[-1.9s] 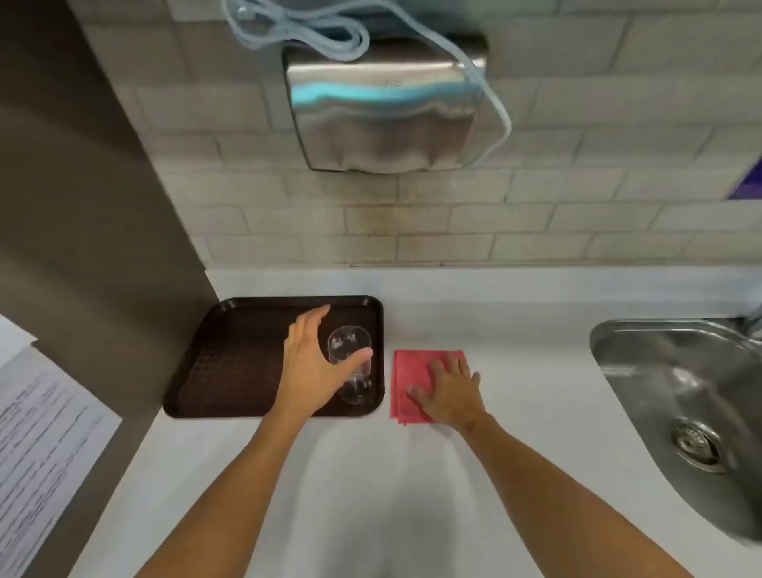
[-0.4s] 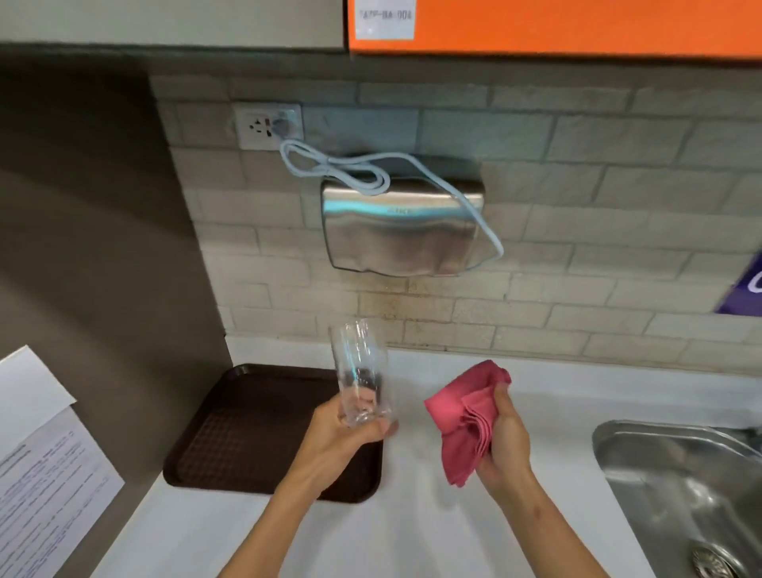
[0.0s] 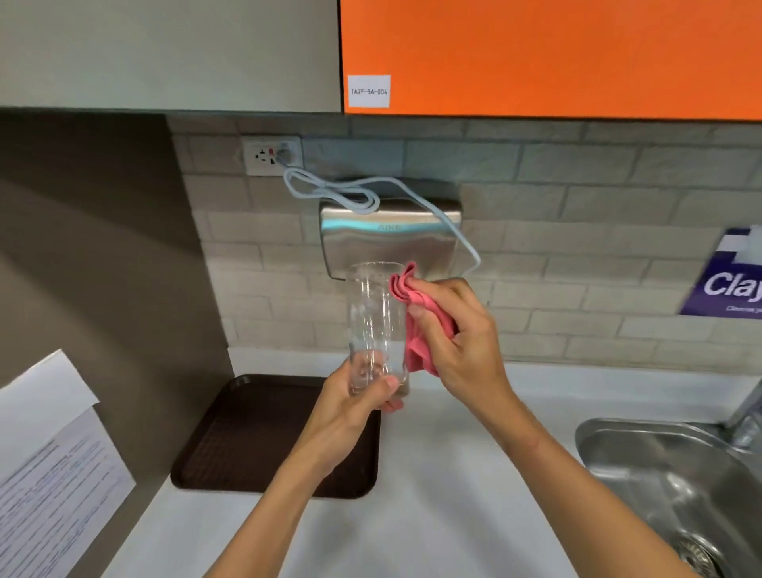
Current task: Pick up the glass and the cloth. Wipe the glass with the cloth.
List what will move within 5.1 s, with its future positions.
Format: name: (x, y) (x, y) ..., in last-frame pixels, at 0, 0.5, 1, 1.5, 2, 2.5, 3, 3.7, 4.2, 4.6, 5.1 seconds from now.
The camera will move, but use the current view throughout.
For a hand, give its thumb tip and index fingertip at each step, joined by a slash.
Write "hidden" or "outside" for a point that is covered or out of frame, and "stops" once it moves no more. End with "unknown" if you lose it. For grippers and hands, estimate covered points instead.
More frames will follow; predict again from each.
clear drinking glass: (377, 329) (359, 302) (358, 290) (362, 280) (352, 268) (362, 274) (394, 301) (411, 305) (411, 306) (408, 301) (403, 303)
pink cloth: (423, 321) (400, 341) (396, 347) (398, 355) (382, 325) (384, 349) (416, 369) (450, 339) (451, 365) (451, 378) (434, 356)
left hand: (396, 378)/(392, 365) (378, 354)/(374, 338) (382, 349)/(380, 328) (370, 335)/(384, 321) (359, 321)/(376, 311) (356, 306)/(390, 316) (383, 330)/(417, 333) (405, 337)/(436, 338) (403, 338)/(437, 337) (399, 333)/(435, 335) (399, 334)/(429, 334)
right hand: (416, 307)/(409, 280) (389, 327)/(378, 307) (404, 334)/(366, 317) (406, 341)/(374, 320) (395, 313)/(359, 289) (393, 338)/(360, 314) (423, 364)/(384, 342) (453, 330)/(418, 312) (452, 354)/(420, 337) (452, 368)/(417, 349) (435, 354)/(410, 328)

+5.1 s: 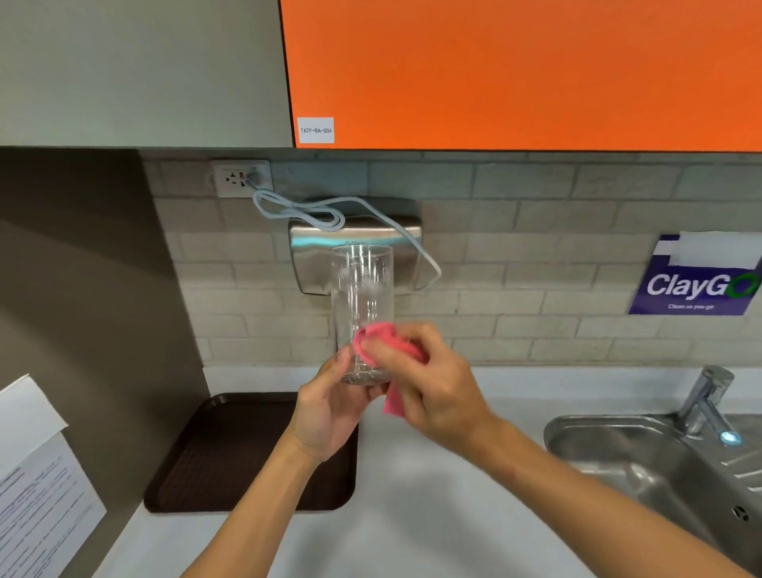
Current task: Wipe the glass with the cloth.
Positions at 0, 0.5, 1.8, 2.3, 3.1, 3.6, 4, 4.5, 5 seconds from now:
clear drinking glass: (363, 312) (355, 306) (353, 286) (337, 280) (351, 326) (368, 312) (362, 311) (359, 306) (360, 302)
pink cloth: (391, 359) (383, 357) (383, 324) (363, 339) (406, 286) (397, 280) (362, 309) (364, 276) (394, 276)
left hand: (359, 341)/(390, 340) (350, 331)/(382, 334) (341, 316)/(391, 320) (323, 315)/(374, 318) (330, 356)/(385, 363) (334, 328)/(390, 349) (334, 328)/(383, 354) (333, 321)/(380, 354) (344, 320)/(387, 353)
right hand: (392, 357)/(368, 335) (383, 354)/(358, 339) (384, 311)/(362, 293) (371, 331)/(342, 311) (408, 269)/(360, 242) (387, 253)/(364, 235) (368, 310)/(354, 293) (375, 275)/(357, 265) (404, 269)/(397, 239)

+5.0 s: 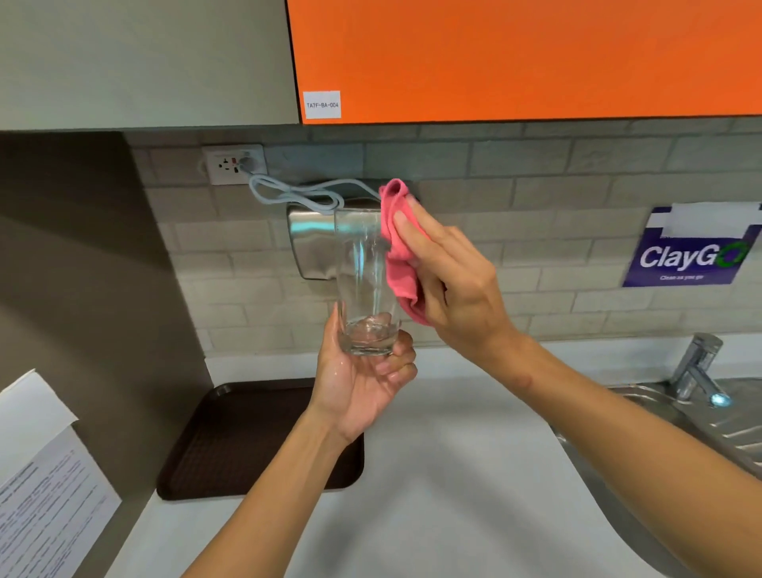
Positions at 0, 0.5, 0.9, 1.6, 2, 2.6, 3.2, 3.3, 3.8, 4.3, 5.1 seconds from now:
clear drinking glass: (368, 281) (360, 279) (362, 271) (373, 268) (382, 281) (367, 275) (373, 283) (374, 281) (351, 271) (349, 272) (351, 290)
pink cloth: (402, 253) (398, 251) (403, 268) (398, 268) (399, 279) (413, 266) (401, 274) (387, 274) (368, 310) (366, 283) (386, 343)
left hand: (352, 300)/(396, 330) (347, 296)/(393, 328) (345, 288)/(392, 315) (352, 291)/(414, 299) (350, 301)/(414, 307) (347, 289)/(391, 322) (341, 292)/(390, 320) (344, 292)/(393, 315) (332, 290)/(384, 291) (337, 292)/(387, 287) (333, 305)/(392, 309)
right hand: (413, 244)/(403, 216) (412, 242)/(397, 210) (409, 253)/(402, 217) (414, 269)/(410, 226) (398, 292)/(396, 255) (402, 243)/(397, 197) (379, 222)/(375, 214) (372, 226)/(368, 210) (359, 291)/(338, 265) (380, 306)/(365, 280) (392, 332)/(379, 316)

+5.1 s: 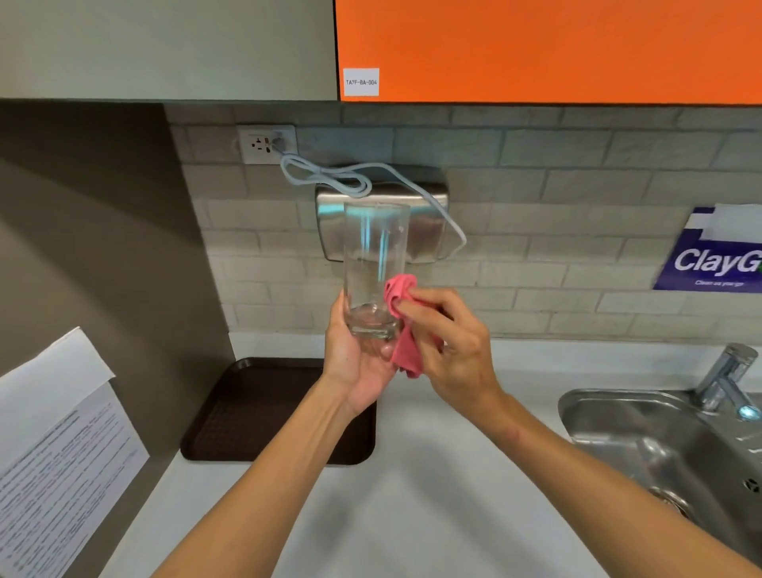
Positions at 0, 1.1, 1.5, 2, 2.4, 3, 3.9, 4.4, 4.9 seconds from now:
clear drinking glass: (375, 271) (381, 272) (386, 268) (391, 268) (390, 267) (384, 266) (420, 276) (411, 279) (397, 273)
pink cloth: (406, 324) (419, 306) (410, 336) (395, 321) (384, 329) (382, 310) (435, 268) (405, 263) (415, 307)
left hand: (357, 285)/(414, 292) (364, 287)/(413, 320) (362, 283)/(418, 299) (370, 283)/(423, 295) (368, 288)/(426, 294) (400, 276)/(400, 282) (383, 287)/(432, 322) (385, 290)/(432, 313) (380, 289)/(427, 297)
right hand: (413, 314)/(401, 297) (420, 260)/(402, 247) (372, 330)/(375, 317) (393, 312)/(379, 304) (385, 322)/(373, 318) (374, 325)/(360, 317) (407, 175)/(436, 217) (398, 214)/(410, 212) (397, 319)/(382, 304)

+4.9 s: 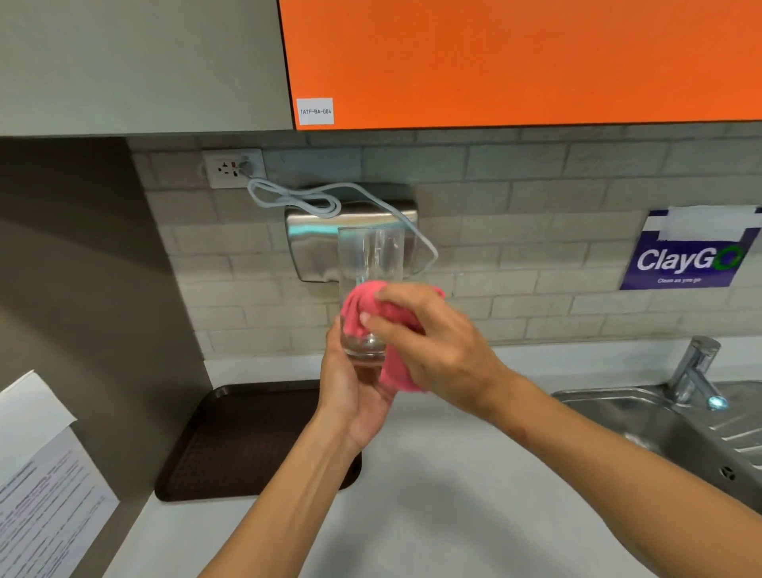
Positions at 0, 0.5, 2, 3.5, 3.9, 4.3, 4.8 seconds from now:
clear drinking glass: (369, 293) (358, 284) (350, 276) (359, 297) stops
pink cloth: (386, 328) (386, 323) (350, 282) (377, 296) (365, 320) (372, 329) (375, 308)
left hand: (352, 310)/(401, 314) (342, 300)/(390, 305) (340, 290)/(379, 288) (337, 318)/(386, 326) (338, 321)/(382, 326) (337, 318)/(394, 327) (340, 321)/(390, 323)
right hand: (369, 341)/(352, 327) (365, 326)/(360, 316) (354, 294)/(356, 239) (381, 284)/(390, 236) (370, 320)/(382, 271) (394, 298)/(381, 269) (405, 283)/(390, 247)

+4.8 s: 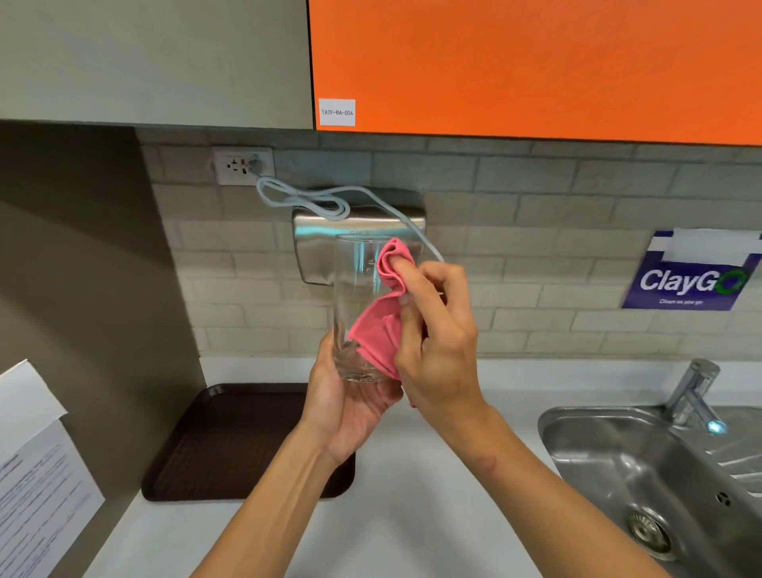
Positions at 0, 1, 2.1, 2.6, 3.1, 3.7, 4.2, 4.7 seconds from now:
clear drinking glass: (363, 307) (378, 300) (394, 324) (384, 317) (383, 307) (360, 299) (364, 309) (364, 304)
pink cloth: (383, 315) (413, 308) (400, 287) (397, 300) (398, 284) (397, 281) (400, 297) (386, 294)
left hand: (345, 326)/(396, 330) (362, 313)/(410, 328) (375, 331)/(415, 364) (373, 330)/(411, 324) (372, 321)/(409, 321) (346, 310)/(386, 343) (338, 318)/(389, 354) (327, 324)/(379, 345)
right hand: (415, 291)/(402, 253) (446, 266)/(434, 232) (420, 223)/(404, 247) (405, 288)/(432, 244) (407, 271)/(428, 221) (411, 252)/(410, 213) (385, 249)/(385, 250) (374, 244)/(370, 227)

